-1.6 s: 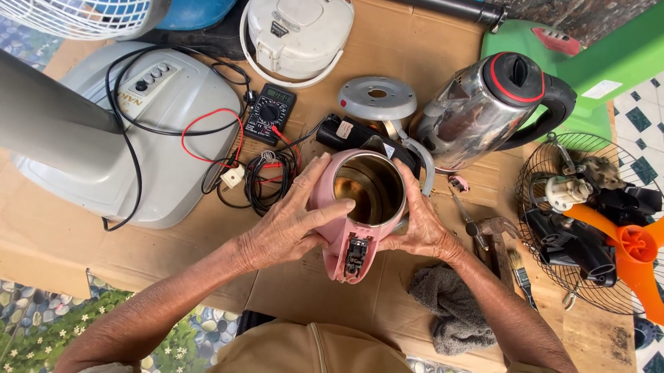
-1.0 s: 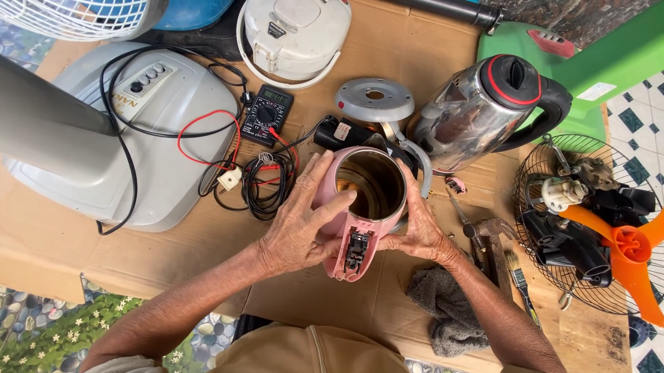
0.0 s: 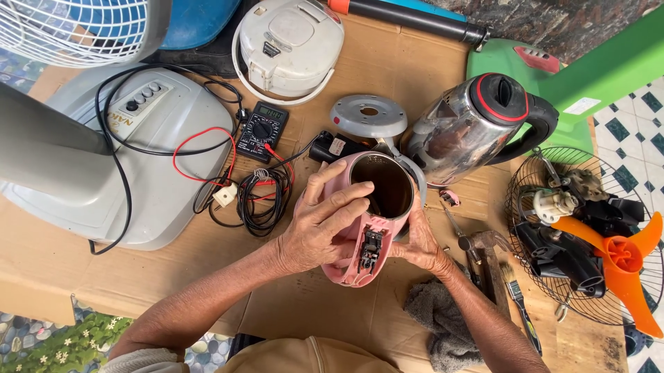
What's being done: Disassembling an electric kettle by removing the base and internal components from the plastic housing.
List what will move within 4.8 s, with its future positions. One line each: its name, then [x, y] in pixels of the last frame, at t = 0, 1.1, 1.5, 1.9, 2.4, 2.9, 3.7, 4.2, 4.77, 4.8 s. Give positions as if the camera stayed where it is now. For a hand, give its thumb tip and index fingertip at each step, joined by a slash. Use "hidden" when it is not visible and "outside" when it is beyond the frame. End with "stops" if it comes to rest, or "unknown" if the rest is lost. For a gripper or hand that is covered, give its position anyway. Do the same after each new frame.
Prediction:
pink electric kettle body: [363, 213] [369, 210] [369, 207] [365, 205] [364, 206] [374, 207] [374, 211] [375, 198] [364, 191] [363, 191]
left hand: [375, 248]/[370, 205] [389, 240]/[377, 196] [385, 231]/[369, 190] [386, 218]/[370, 184] [383, 213]/[374, 186] [387, 211]/[382, 187] [390, 217]/[385, 192] [403, 194]/[390, 166] [390, 177]/[376, 144] [390, 177]/[375, 143]
right hand: [374, 252]/[406, 170] [387, 242]/[405, 178] [384, 233]/[412, 167] [397, 228]/[391, 181] [397, 236]/[389, 184] [360, 266]/[418, 196] [398, 266]/[411, 191] [425, 190]/[409, 160] [411, 165]/[419, 145] [409, 163]/[424, 141]

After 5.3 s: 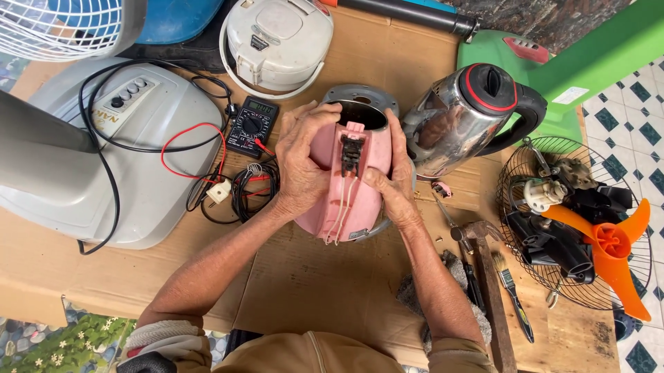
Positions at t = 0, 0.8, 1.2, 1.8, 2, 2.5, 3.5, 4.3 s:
pink electric kettle body: [348, 172] [347, 173] [349, 171] [341, 170] [338, 175] [335, 161] [345, 162] [344, 162]
left hand: [368, 152]/[340, 118] [382, 171]/[346, 99] [386, 167]/[353, 97] [380, 149]/[336, 65] [371, 152]/[332, 83] [361, 133]/[324, 85] [370, 130]/[333, 94] [374, 146]/[335, 85]
right hand: [363, 174]/[392, 110] [396, 145]/[396, 111] [403, 146]/[393, 111] [396, 123]/[387, 95] [387, 127]/[379, 110] [381, 140]/[380, 111] [310, 212]/[370, 185] [312, 214]/[370, 188]

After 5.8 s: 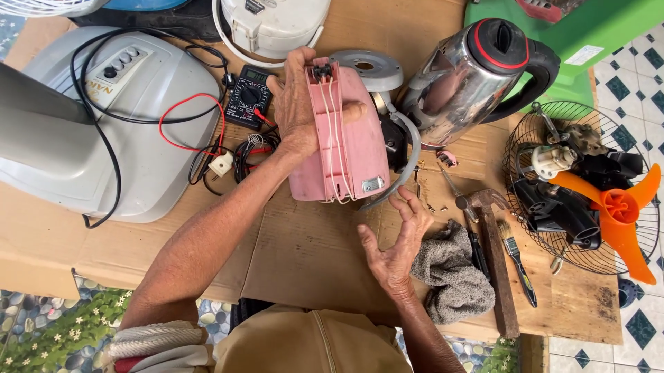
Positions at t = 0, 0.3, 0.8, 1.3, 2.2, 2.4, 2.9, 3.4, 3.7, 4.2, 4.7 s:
pink electric kettle body: [338, 133] [337, 131] [345, 143] [348, 148] [340, 131] [339, 130] [352, 145] [350, 144] [335, 137] [318, 132] [309, 133]
left hand: [363, 114]/[316, 63] [361, 109]/[311, 62] [380, 129]/[338, 72] [378, 135]/[336, 74] [365, 106]/[313, 60] [365, 106]/[313, 60] [382, 132]/[345, 69] [379, 128]/[333, 71] [355, 111]/[301, 68] [331, 104]/[306, 80] [314, 104]/[276, 74]
right hand: [362, 225]/[396, 198] [389, 217]/[431, 214] [457, 219]/[472, 210] [455, 220]/[465, 212] [412, 212]/[423, 200] [370, 194]/[389, 163] [369, 205]/[399, 156] [396, 209]/[418, 171] [437, 204]/[449, 182] [468, 208]/[468, 198] [461, 211]/[460, 204]

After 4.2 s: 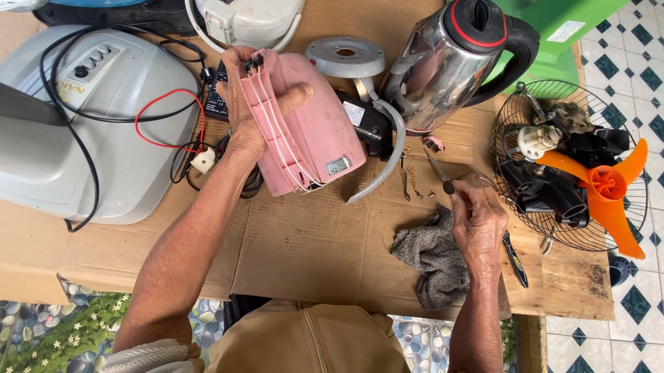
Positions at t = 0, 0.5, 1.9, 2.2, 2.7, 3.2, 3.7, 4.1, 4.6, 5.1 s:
pink electric kettle body: [299, 123] [289, 125] [301, 128] [301, 128] [316, 133] [326, 144] [325, 146] [321, 147] [316, 153] [305, 144]
left hand: [309, 94]/[284, 71] [292, 95]/[251, 66] [311, 103]/[284, 83] [310, 103]/[282, 87] [337, 114]/[276, 68] [353, 127]/[298, 75] [349, 133]/[293, 80] [343, 131]/[285, 83] [335, 139]/[270, 89] [290, 216]/[286, 186]
right hand: [455, 193]/[455, 183] [449, 197]/[447, 189] [443, 195]/[435, 189] [447, 197]/[433, 186] [437, 197]/[433, 185] [434, 196]/[433, 188] [305, 239]/[368, 176] [291, 212]/[365, 173] [289, 215]/[360, 175] [291, 208]/[354, 162]

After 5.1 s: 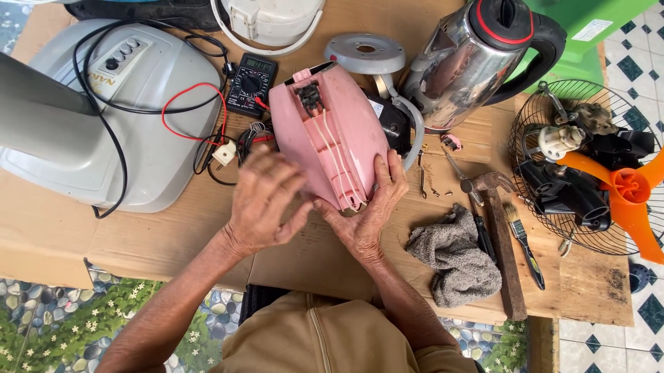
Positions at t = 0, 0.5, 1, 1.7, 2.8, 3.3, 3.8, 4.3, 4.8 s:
pink electric kettle body: [329, 137] [337, 138] [335, 144] [344, 162] [341, 151] [350, 151] [353, 147] [361, 149] [359, 149]
left hand: [313, 207]/[309, 177] [336, 210]/[353, 179] [361, 200]/[387, 175] [384, 195]/[386, 179] [299, 165]/[313, 161] [333, 179]/[330, 180] [354, 169]/[346, 176] [365, 160]/[366, 93] [358, 179]/[369, 108]
right hand: [312, 200]/[377, 156] [335, 203]/[397, 155] [342, 205]/[397, 160] [353, 228]/[407, 177] [379, 198]/[395, 121] [383, 195]/[389, 114] [384, 194]/[381, 140] [377, 167]/[375, 107] [423, 133]/[437, 118]

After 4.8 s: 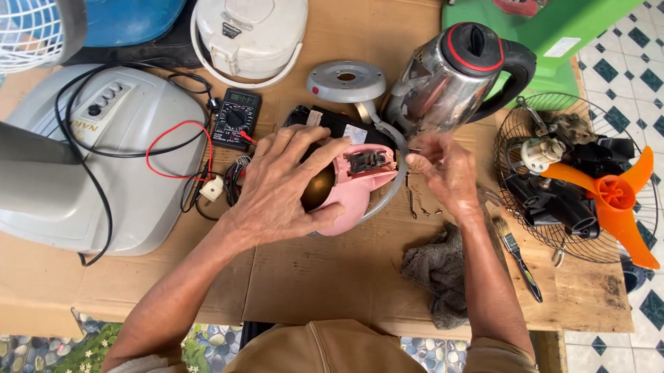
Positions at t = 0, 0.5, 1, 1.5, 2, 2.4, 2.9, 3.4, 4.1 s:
pink electric kettle body: [340, 184] [343, 183] [356, 180] [334, 200] [298, 210] [297, 207] [305, 200] [306, 195] [310, 191]
grey kettle base with curved handle cover: [350, 87] [341, 86] [335, 90] stops
left hand: [342, 214]/[347, 145] [356, 210]/[359, 149] [368, 215]/[363, 148] [339, 233]/[342, 173] [316, 246]/[311, 190] [305, 245]/[310, 187] [321, 237]/[306, 177] [325, 224]/[304, 164] [341, 201]/[308, 159]
right hand: [405, 158]/[417, 142] [394, 131]/[414, 122] [375, 211]/[379, 144] [358, 216]/[352, 177] [321, 224]/[315, 184] [319, 210]/[314, 183] [330, 232]/[316, 170] [332, 214]/[320, 166] [336, 201]/[335, 162]

